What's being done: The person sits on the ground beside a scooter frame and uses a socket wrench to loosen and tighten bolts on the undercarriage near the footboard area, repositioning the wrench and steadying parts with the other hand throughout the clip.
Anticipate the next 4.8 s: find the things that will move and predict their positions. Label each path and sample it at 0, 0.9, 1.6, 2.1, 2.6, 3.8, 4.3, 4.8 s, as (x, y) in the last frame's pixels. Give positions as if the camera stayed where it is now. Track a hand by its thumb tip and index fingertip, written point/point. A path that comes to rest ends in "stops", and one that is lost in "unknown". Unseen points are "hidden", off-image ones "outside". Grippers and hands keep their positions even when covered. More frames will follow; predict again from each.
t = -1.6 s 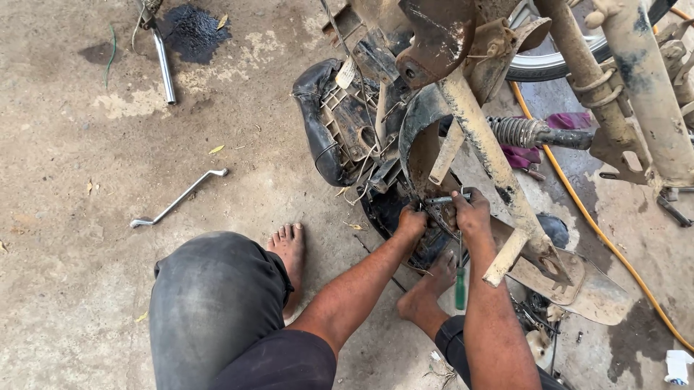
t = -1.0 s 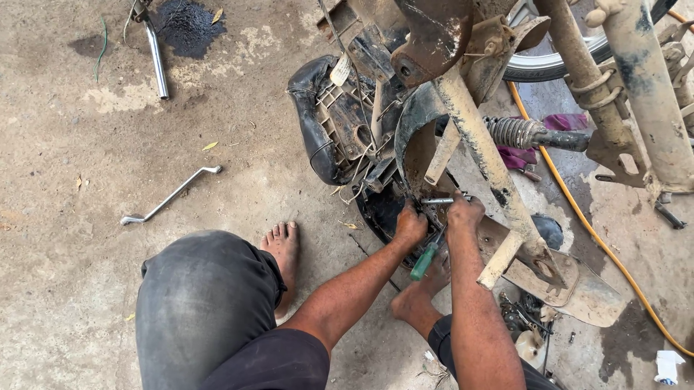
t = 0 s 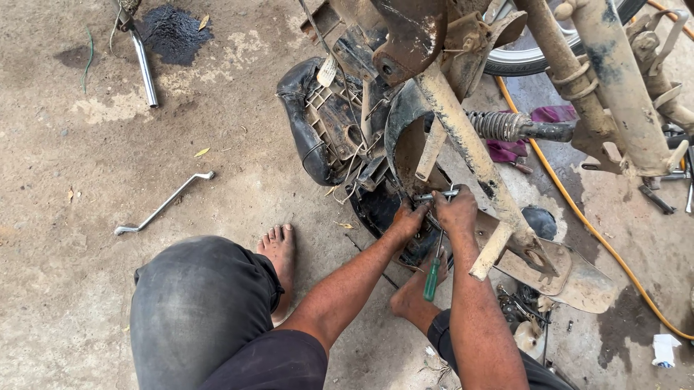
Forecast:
socket wrench with green-handled lever: (440, 245) (443, 253) (437, 194) (450, 247) (446, 243) (423, 233) stops
left hand: (428, 205)/(405, 199) (427, 205)/(411, 209) (423, 219)/(416, 214) (416, 215)/(413, 206) (413, 203)/(417, 198) (410, 207)/(398, 190) (411, 218)/(398, 203) (419, 221)/(400, 201)
right hand: (434, 193)/(453, 198) (435, 192)/(462, 202) (434, 187)/(460, 190) (438, 186)/(461, 185) (441, 184)/(456, 185) (440, 186)/(446, 188) stops

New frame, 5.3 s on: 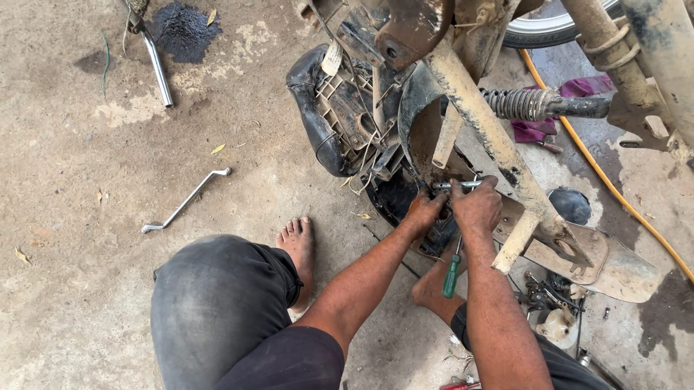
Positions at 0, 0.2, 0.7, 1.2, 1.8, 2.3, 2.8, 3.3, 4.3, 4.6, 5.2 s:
socket wrench with green-handled lever: (460, 241) (461, 236) (460, 237) (463, 249) (458, 184) (459, 241) (439, 224) (441, 224) (436, 219) (451, 229) (449, 229)
left hand: (446, 194)/(422, 189) (448, 196)/(430, 193) (447, 196)/(428, 193) (448, 190)/(425, 191) (436, 205)/(424, 191) (431, 200)/(416, 182) (429, 201)/(421, 186) (434, 201)/(428, 194) (436, 203)/(434, 200) (438, 207)/(442, 206) (426, 199)/(418, 187)
right hand: (454, 182)/(486, 184) (458, 182)/(491, 179) (457, 176)/(479, 181) (453, 185)/(486, 185) (463, 180)/(484, 181) (469, 179)/(488, 178) (464, 174)/(461, 175) (461, 172)/(459, 173) (459, 176)/(470, 178) (455, 177)/(465, 177) (453, 175)/(461, 175)

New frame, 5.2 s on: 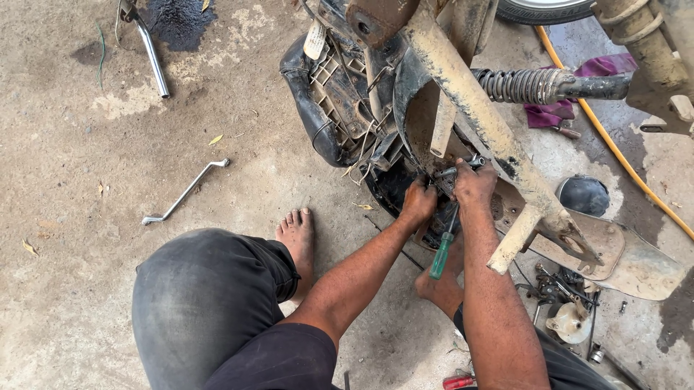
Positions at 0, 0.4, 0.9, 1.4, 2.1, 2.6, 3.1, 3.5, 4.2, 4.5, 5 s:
socket wrench with green-handled lever: (453, 220) (451, 220) (450, 214) (457, 223) (472, 233) (474, 236) (473, 229) (446, 201) (440, 213) (443, 217) (451, 220)
left hand: (430, 189)/(422, 176) (432, 189)/(417, 169) (437, 198)/(421, 176) (437, 187)/(434, 183) (442, 188)/(441, 186) (436, 182)/(439, 185) (425, 179)/(425, 175) (435, 191)/(426, 171) (449, 194)/(425, 172) (451, 193)/(426, 175) (457, 191)/(424, 176)
right hand: (458, 163)/(467, 163) (459, 161)/(466, 162) (460, 158)/(474, 161) (455, 163)/(470, 176) (450, 169)/(487, 162) (468, 163)/(487, 164) (470, 161)/(490, 162) (471, 161)/(470, 163) (457, 159)/(482, 166) (456, 162)/(488, 164) (450, 166)/(482, 164)

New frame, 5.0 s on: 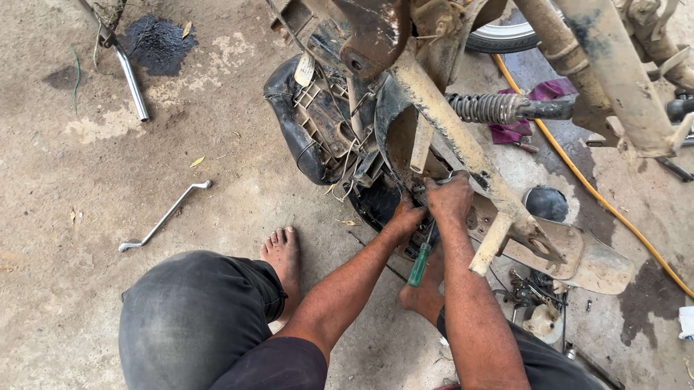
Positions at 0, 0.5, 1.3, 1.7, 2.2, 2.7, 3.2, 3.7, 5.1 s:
socket wrench with green-handled lever: (430, 232) (439, 243) (435, 256) (434, 187) (423, 189) (426, 211) (430, 234) (434, 259) (441, 253)
left hand: (434, 205)/(402, 192) (432, 195)/(409, 194) (434, 191)/(415, 193) (430, 196)/(411, 202) (415, 206)/(413, 193) (420, 205)/(407, 191) (419, 202)/(412, 194) (426, 197)/(401, 187) (421, 196)/(411, 181)
right hand: (427, 182)/(455, 179) (427, 189)/(466, 181) (429, 187)/(457, 189) (426, 183)/(452, 177) (423, 186)/(445, 186) (424, 185)/(434, 185) (425, 184)/(443, 188) (433, 183)/(449, 185) (432, 187)/(451, 181)

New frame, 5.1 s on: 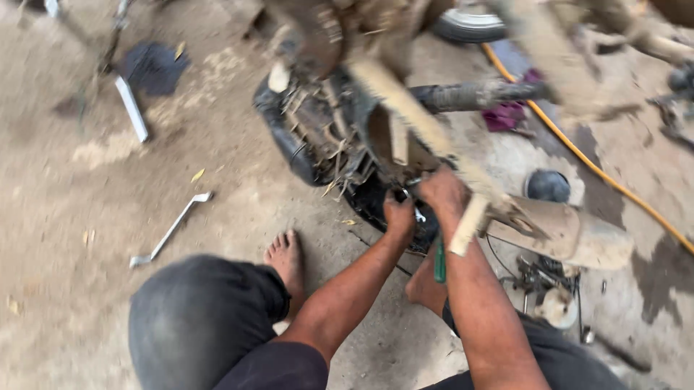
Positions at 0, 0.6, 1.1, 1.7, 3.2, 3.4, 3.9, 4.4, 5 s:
socket wrench with green-handled lever: (440, 244) (410, 249) (382, 264) (399, 251) (435, 243) (436, 242) (451, 244) (466, 245) (434, 169)
left hand: (414, 188)/(404, 175) (417, 192)/(409, 185) (416, 190)/(409, 180) (412, 187)/(409, 178) (422, 191)/(408, 188) (414, 181)/(414, 187) (415, 184)/(423, 201) (415, 193)/(415, 192) (431, 202)/(417, 189)
right hand: (426, 179)/(445, 171) (415, 174)/(441, 167) (409, 165)/(437, 165) (405, 176)/(433, 167) (425, 179)/(450, 176) (426, 176)/(447, 176) (430, 186)/(443, 175) (427, 171)/(442, 170) (433, 160)/(464, 139)

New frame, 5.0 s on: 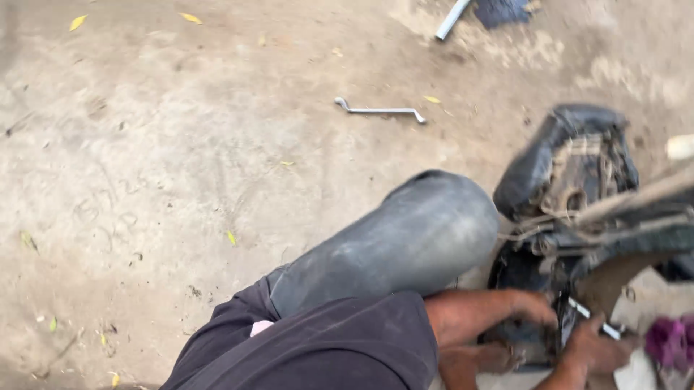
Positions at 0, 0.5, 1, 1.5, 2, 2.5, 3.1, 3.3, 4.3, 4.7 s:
socket wrench with green-handled lever: (591, 316) (595, 316) (576, 313) (578, 315) (533, 348) (476, 335) (477, 347) (475, 354) hidden hidden
left hand: (568, 336)/(561, 311) (568, 322)/(560, 301) (553, 308)/(555, 286) (544, 303)/(541, 283) (549, 312)/(554, 290) (555, 320)/(557, 304) (585, 322)/(570, 313) (575, 317)/(571, 306) (551, 313)/(555, 306) (553, 314)/(558, 298)
right hand: (602, 311)/(656, 336) (604, 301)/(645, 324) (585, 314)/(607, 330) (588, 315)/(609, 326) (611, 330)/(601, 320) (605, 315)/(593, 322) (588, 309)/(586, 334) (584, 301)/(579, 316) (591, 323)/(610, 340) (609, 326)/(632, 350)

